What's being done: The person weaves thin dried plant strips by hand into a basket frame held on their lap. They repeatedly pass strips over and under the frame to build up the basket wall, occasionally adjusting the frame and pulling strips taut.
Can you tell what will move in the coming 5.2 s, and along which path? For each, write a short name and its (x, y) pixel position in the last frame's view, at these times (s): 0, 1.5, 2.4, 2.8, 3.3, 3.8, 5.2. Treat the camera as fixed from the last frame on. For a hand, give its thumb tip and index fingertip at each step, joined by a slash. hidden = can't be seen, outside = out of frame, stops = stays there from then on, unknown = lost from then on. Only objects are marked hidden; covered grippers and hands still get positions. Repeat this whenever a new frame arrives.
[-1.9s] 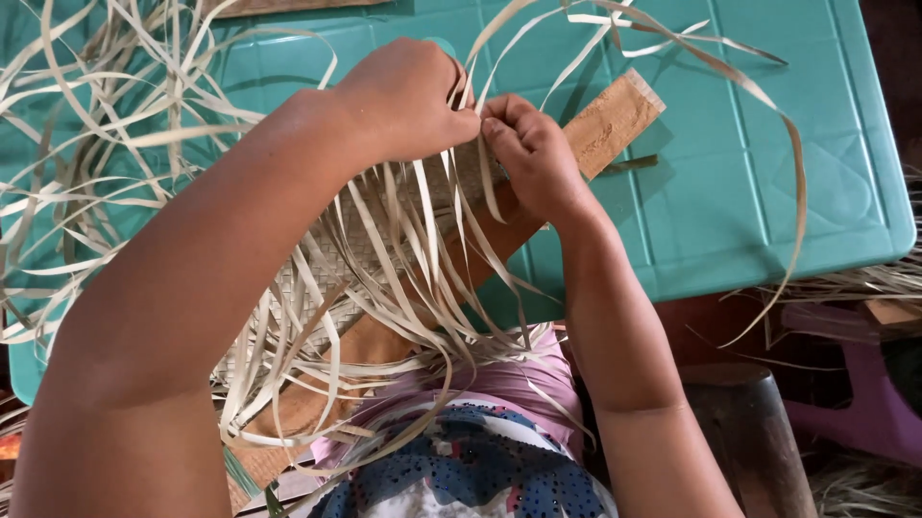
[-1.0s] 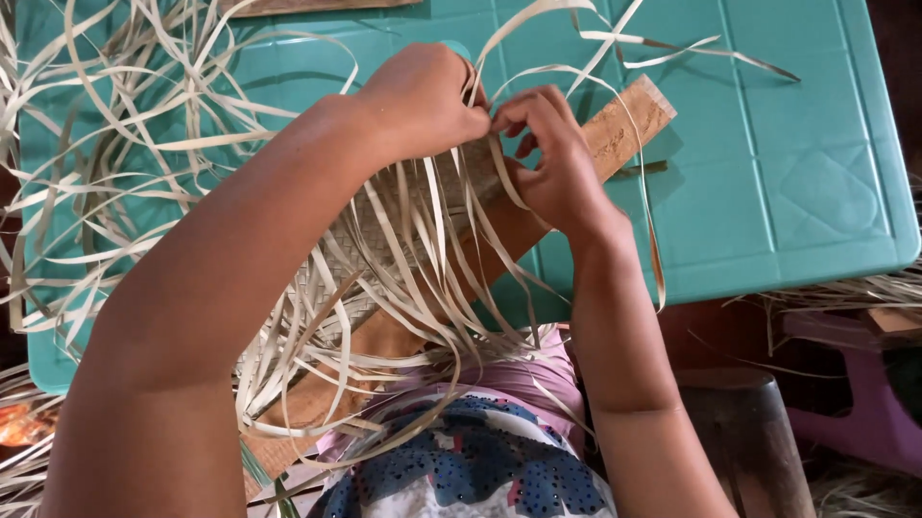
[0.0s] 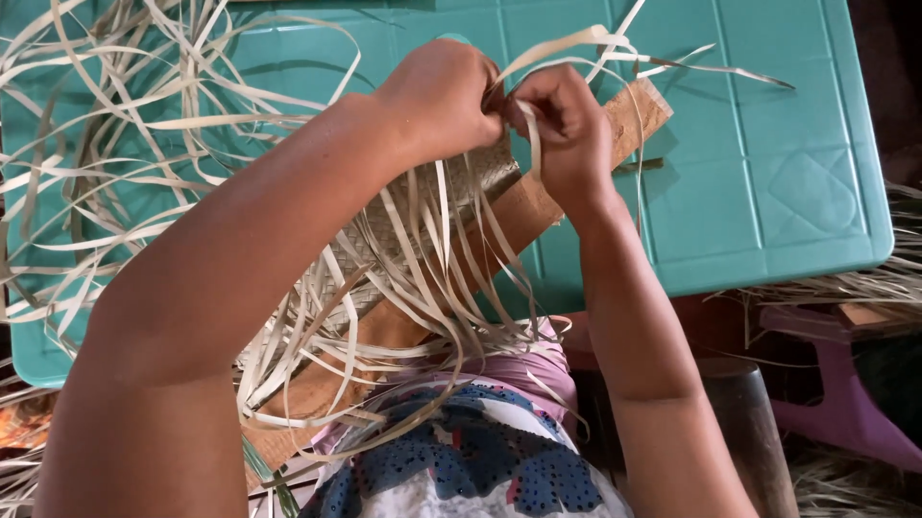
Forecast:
woven straw piece with loose strip ends and wooden clamp: (403, 248) (401, 239) (410, 230) (408, 228) (408, 234) (409, 238) (379, 246)
left hand: (485, 121)/(468, 121) (480, 114)/(464, 122) (474, 111)/(461, 119) (472, 112)/(460, 116) (482, 112)/(464, 122) (483, 114)/(457, 123) (434, 107)/(428, 125)
right hand: (522, 105)/(522, 108) (516, 98)/(504, 109) (506, 153)/(501, 148) (519, 142)/(510, 145) (517, 156)/(506, 146) (515, 158)/(506, 150) (535, 68)/(546, 44)

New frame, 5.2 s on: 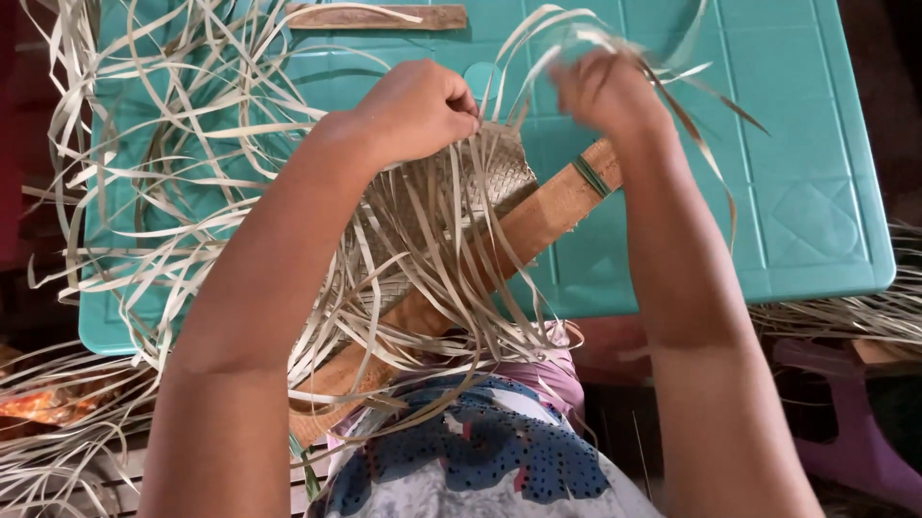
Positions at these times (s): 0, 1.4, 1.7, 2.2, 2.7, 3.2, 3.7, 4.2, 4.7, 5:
left hand: (468, 122)/(461, 138) (474, 122)/(463, 144) (477, 128)/(475, 142) (481, 127)/(478, 131) (487, 124)/(478, 134) (495, 136)/(480, 159) (496, 119)/(479, 136) stops
right hand: (556, 94)/(568, 74) (497, 160)/(493, 161) (483, 165)/(493, 180) (520, 111)/(507, 110) (507, 103)/(505, 116) (487, 164)/(485, 162) (524, 150)/(538, 173) (524, 133)/(517, 140) (523, 132)/(515, 136) (523, 107)/(518, 112)

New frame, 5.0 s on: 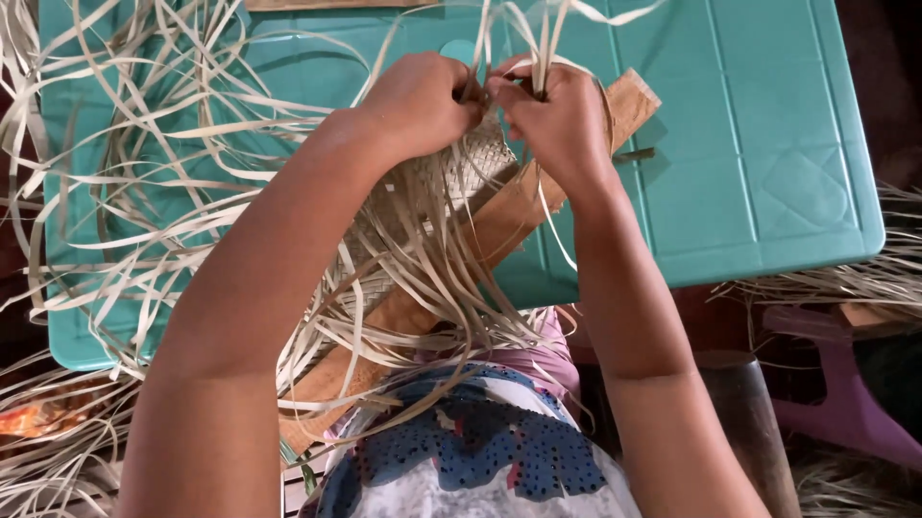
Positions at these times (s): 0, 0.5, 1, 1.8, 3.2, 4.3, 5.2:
left hand: (474, 106)/(450, 121) (482, 103)/(449, 113) (483, 101)/(442, 106) (480, 111)/(460, 118) (224, 48)/(308, 194) (462, 91)/(465, 101) (462, 94)/(461, 107)
right hand: (499, 86)/(494, 92) (479, 157)/(484, 144) (761, 144)/(754, 44) (492, 109)/(492, 108) (489, 110)/(478, 98) (491, 113)/(486, 116) (493, 110)/(487, 111)

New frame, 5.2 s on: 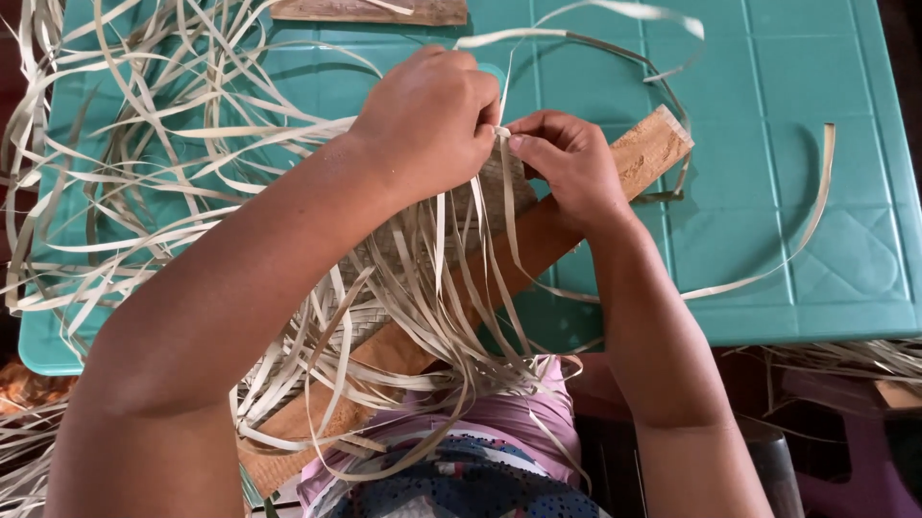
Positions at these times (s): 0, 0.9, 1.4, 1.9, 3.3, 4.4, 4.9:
left hand: (481, 120)/(480, 133) (493, 125)/(504, 138) (471, 121)/(476, 147) (518, 119)/(421, 130) (494, 121)/(456, 132) (491, 127)/(445, 130) (457, 124)/(446, 135)
right hand: (514, 139)/(507, 140) (517, 142)/(522, 143) (517, 134)/(508, 141) (513, 128)/(507, 130) (503, 165)/(511, 164) (509, 126)/(509, 116) (495, 124)/(506, 106)

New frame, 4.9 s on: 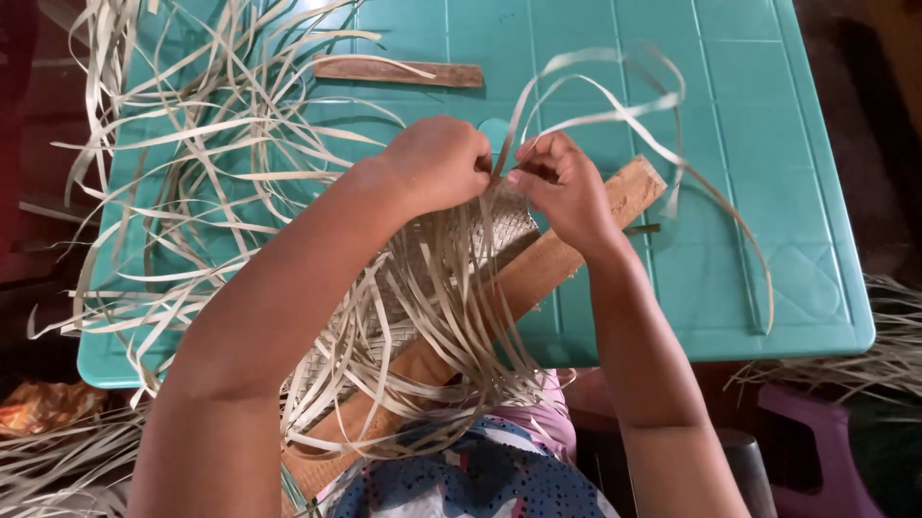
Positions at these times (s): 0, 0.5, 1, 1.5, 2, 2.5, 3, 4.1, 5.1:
left hand: (481, 178)/(470, 186) (482, 171)/(474, 179) (485, 168)/(471, 179) (486, 174)/(482, 183) (495, 175)/(495, 183) (487, 178)/(483, 183) (493, 174)/(486, 179) (504, 172)/(484, 182) (496, 166)/(464, 175)
right hand: (512, 178)/(520, 164) (512, 170)/(538, 164) (501, 153)/(512, 161) (533, 205)/(532, 206) (491, 214)/(497, 212) (545, 126)/(529, 135) (512, 153)/(540, 170) (512, 165)/(512, 174) (563, 181)/(559, 201)

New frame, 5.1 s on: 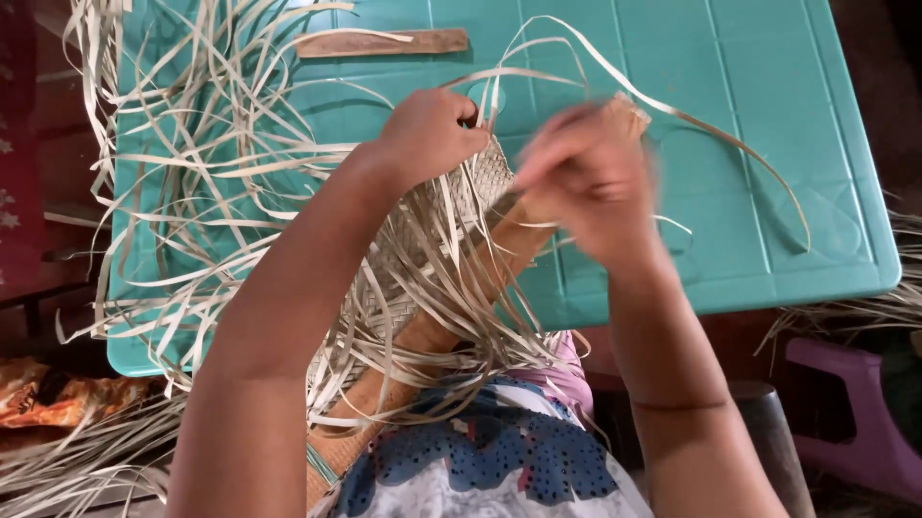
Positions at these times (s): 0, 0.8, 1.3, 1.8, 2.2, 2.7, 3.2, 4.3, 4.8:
left hand: (482, 129)/(450, 142) (457, 126)/(457, 137) (456, 124)/(456, 134) (455, 132)/(453, 146) (458, 128)/(455, 140) (466, 132)/(465, 136) (481, 136)/(464, 151) (477, 132)/(451, 138) (497, 96)/(475, 97)
right hand: (540, 136)/(537, 158) (467, 134)/(479, 141) (473, 142)/(479, 141) (461, 145)/(461, 140) (476, 165)/(468, 146) (469, 150)/(468, 151) (495, 133)/(494, 135) (517, 49)/(531, 71) (495, 140)/(489, 137)

